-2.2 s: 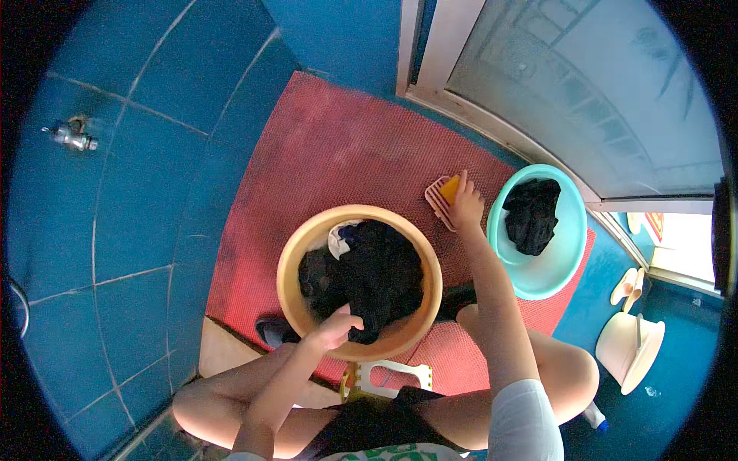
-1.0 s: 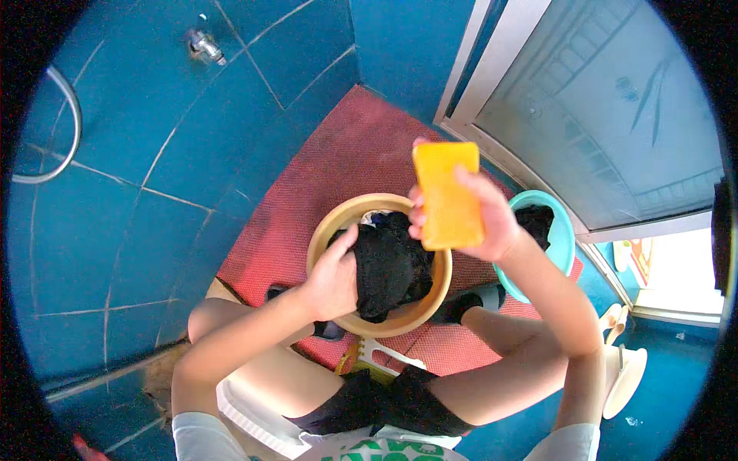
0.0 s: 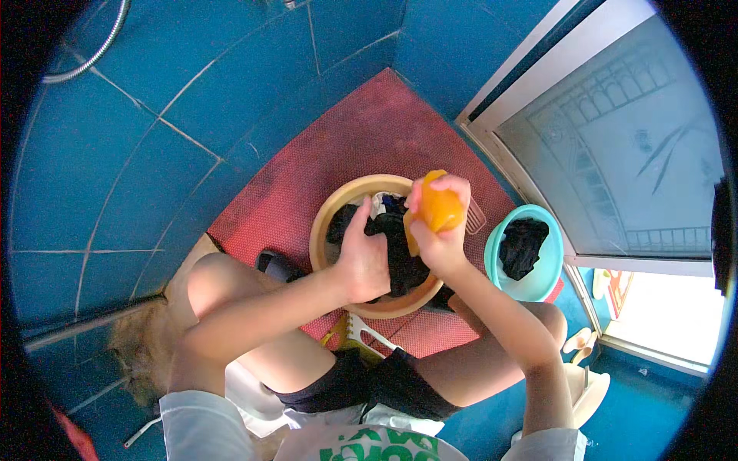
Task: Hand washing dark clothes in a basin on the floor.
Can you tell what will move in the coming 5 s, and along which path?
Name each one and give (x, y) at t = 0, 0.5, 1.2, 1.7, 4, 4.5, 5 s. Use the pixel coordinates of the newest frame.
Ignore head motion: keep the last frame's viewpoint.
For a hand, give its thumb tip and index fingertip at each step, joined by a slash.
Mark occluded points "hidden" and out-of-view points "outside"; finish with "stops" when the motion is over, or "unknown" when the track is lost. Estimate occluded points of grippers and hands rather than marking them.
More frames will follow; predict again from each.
yellow soap bar: (435, 209) (451, 238) (374, 278) (388, 266) (434, 277) (425, 280) (423, 275)
black garment with a label: (394, 251) (390, 251) (388, 254) (380, 253) (385, 256) (378, 258) (384, 261)
left hand: (372, 198)/(428, 218) (355, 206)/(410, 218) (322, 265)/(378, 264) (330, 265)/(394, 264) (363, 257)/(382, 242) (342, 251)/(362, 238) (361, 256)/(382, 244)
right hand: (414, 218)/(435, 187) (464, 209)/(472, 196) (367, 300)/(380, 272) (376, 285)/(399, 257) (457, 272)/(442, 247) (427, 269)/(430, 244) (416, 267)/(431, 243)

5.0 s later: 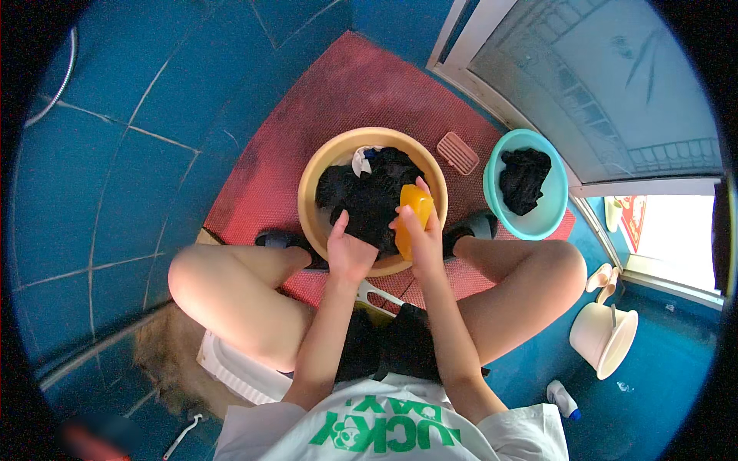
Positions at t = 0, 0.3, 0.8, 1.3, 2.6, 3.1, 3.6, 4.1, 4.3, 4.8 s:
yellow soap bar: (413, 218) (366, 230) (358, 229) (377, 206) (383, 188) (410, 214) (434, 209) (438, 211) (446, 213) (445, 206)
black garment with a label: (370, 211) (377, 202) (383, 197) (363, 217) (366, 219) (358, 209) (370, 207) (375, 205) (376, 206) (367, 207)
left hand: (345, 211)/(365, 194) (325, 220)/(371, 210) (321, 223)/(363, 209) (342, 216)/(385, 208) (328, 218)/(372, 199) (353, 222)/(361, 201) (358, 221)/(359, 212) (350, 213)/(363, 206) (358, 223)/(372, 215) (320, 209)/(333, 187)
right hand: (401, 209)/(416, 184) (346, 250)/(359, 207) (345, 247)/(360, 204) (365, 221)/(386, 189) (381, 200)/(383, 187) (413, 210)/(398, 202) (440, 208)/(432, 185) (450, 214)/(438, 186) (462, 218)/(449, 183) (453, 208)/(439, 179)

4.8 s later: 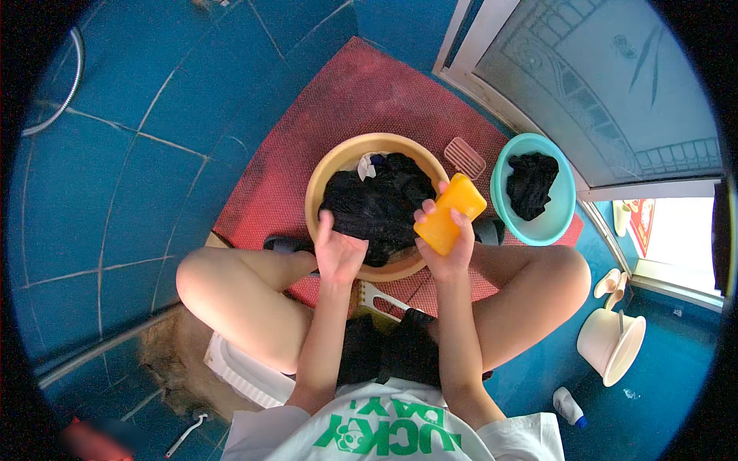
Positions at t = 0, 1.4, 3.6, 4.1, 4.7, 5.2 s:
yellow soap bar: (450, 213) (380, 219) (399, 217) (392, 226) (389, 219) (403, 229)
left hand: (326, 215)/(339, 193) (315, 222)/(364, 213) (335, 228)/(375, 227) (332, 223)/(379, 215) (341, 222)/(388, 233) (338, 219)/(352, 205)
right hand: (457, 215)/(443, 186) (371, 234)/(390, 230) (386, 231)/(403, 224) (384, 238)/(402, 236) (384, 233)/(401, 230) (411, 223)/(393, 214)

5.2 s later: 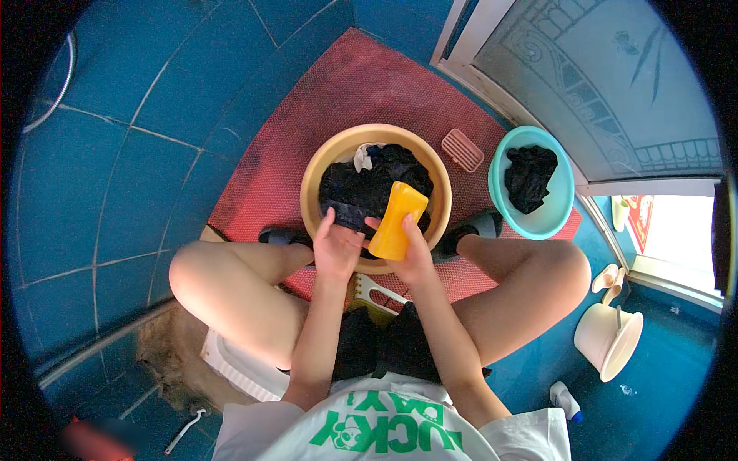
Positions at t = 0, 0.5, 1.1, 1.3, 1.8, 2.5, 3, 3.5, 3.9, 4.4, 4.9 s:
yellow soap bar: (398, 220) (416, 215) (415, 279) (410, 281) (410, 263) (420, 260) (442, 255) (472, 233) (456, 220) (446, 218) (432, 208)
black garment with a label: (360, 206) (370, 208) (382, 240) (383, 242) (382, 226) (387, 231) (382, 227) (363, 211) (372, 215) (380, 213) (376, 196)
left hand: (332, 210)/(346, 196) (354, 219)/(361, 223) (389, 215)/(380, 227) (383, 214)/(380, 211) (385, 237)/(368, 240) (373, 245)/(370, 243) (345, 217)/(343, 220) (284, 202)/(298, 184) (329, 206)/(337, 189) (350, 213)/(356, 219) (345, 206)/(355, 196)
right hand: (407, 214)/(388, 205) (439, 214)/(416, 202) (425, 294)/(402, 265) (417, 299)/(393, 265) (415, 280)/(394, 244) (425, 272)/(404, 242) (453, 262)/(426, 245) (500, 228)/(466, 226) (476, 214)/(449, 206) (466, 214)/(440, 204) (437, 201)/(432, 196)

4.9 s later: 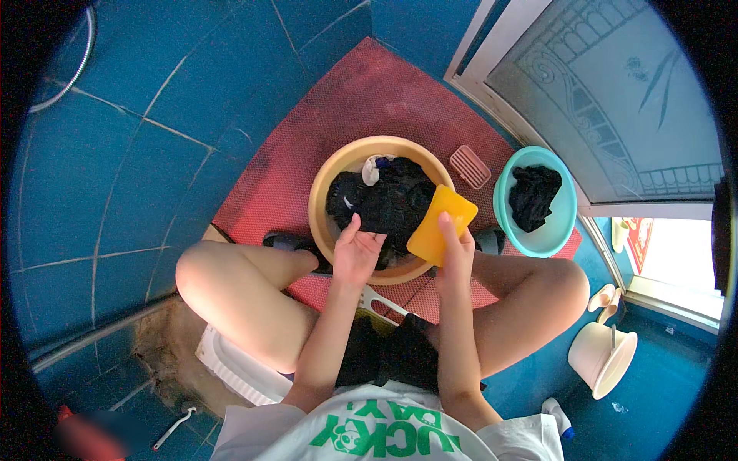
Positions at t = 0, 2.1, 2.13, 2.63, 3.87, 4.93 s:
yellow soap bar: (441, 225) (394, 231) (392, 229) (385, 227) (386, 230) (397, 228)
black garment with a label: (386, 210) (372, 219) (366, 220) (377, 211) (373, 211) (374, 218)
left hand: (354, 217)/(365, 208) (344, 223)/(356, 249) (346, 222)/(357, 246) (349, 225)/(377, 232) (338, 221)/(373, 226) (334, 225)/(377, 229)
right hand: (447, 218)/(441, 213) (384, 240)/(401, 237) (384, 239)/(402, 236) (376, 239)/(395, 232) (380, 242)/(399, 238) (387, 239)/(406, 236)

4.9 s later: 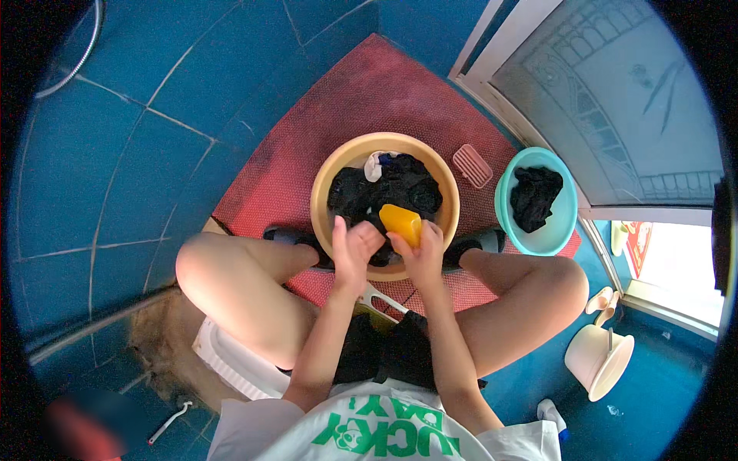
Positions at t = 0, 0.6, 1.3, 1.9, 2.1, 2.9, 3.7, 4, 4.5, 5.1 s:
yellow soap bar: (401, 224) (412, 207) (436, 219) (451, 220) (450, 218) (420, 208) (386, 209) (406, 206) (371, 232) (413, 241)
left hand: (338, 219)/(380, 225) (361, 226)/(392, 229) (365, 225)/(370, 220) (341, 216)/(344, 208) (335, 211)/(346, 196) (357, 215)/(376, 201) (335, 220)/(387, 215) (333, 222)/(393, 211) (327, 226)/(380, 213) (317, 218)/(359, 191)
right hand: (390, 234)/(410, 232) (401, 214)/(422, 212) (455, 210)/(434, 212) (470, 212)/(449, 213) (467, 210)/(446, 216) (402, 220)/(418, 201) (377, 225)/(388, 198) (387, 215)/(405, 187) (358, 246)/(362, 219) (442, 221)/(422, 203)

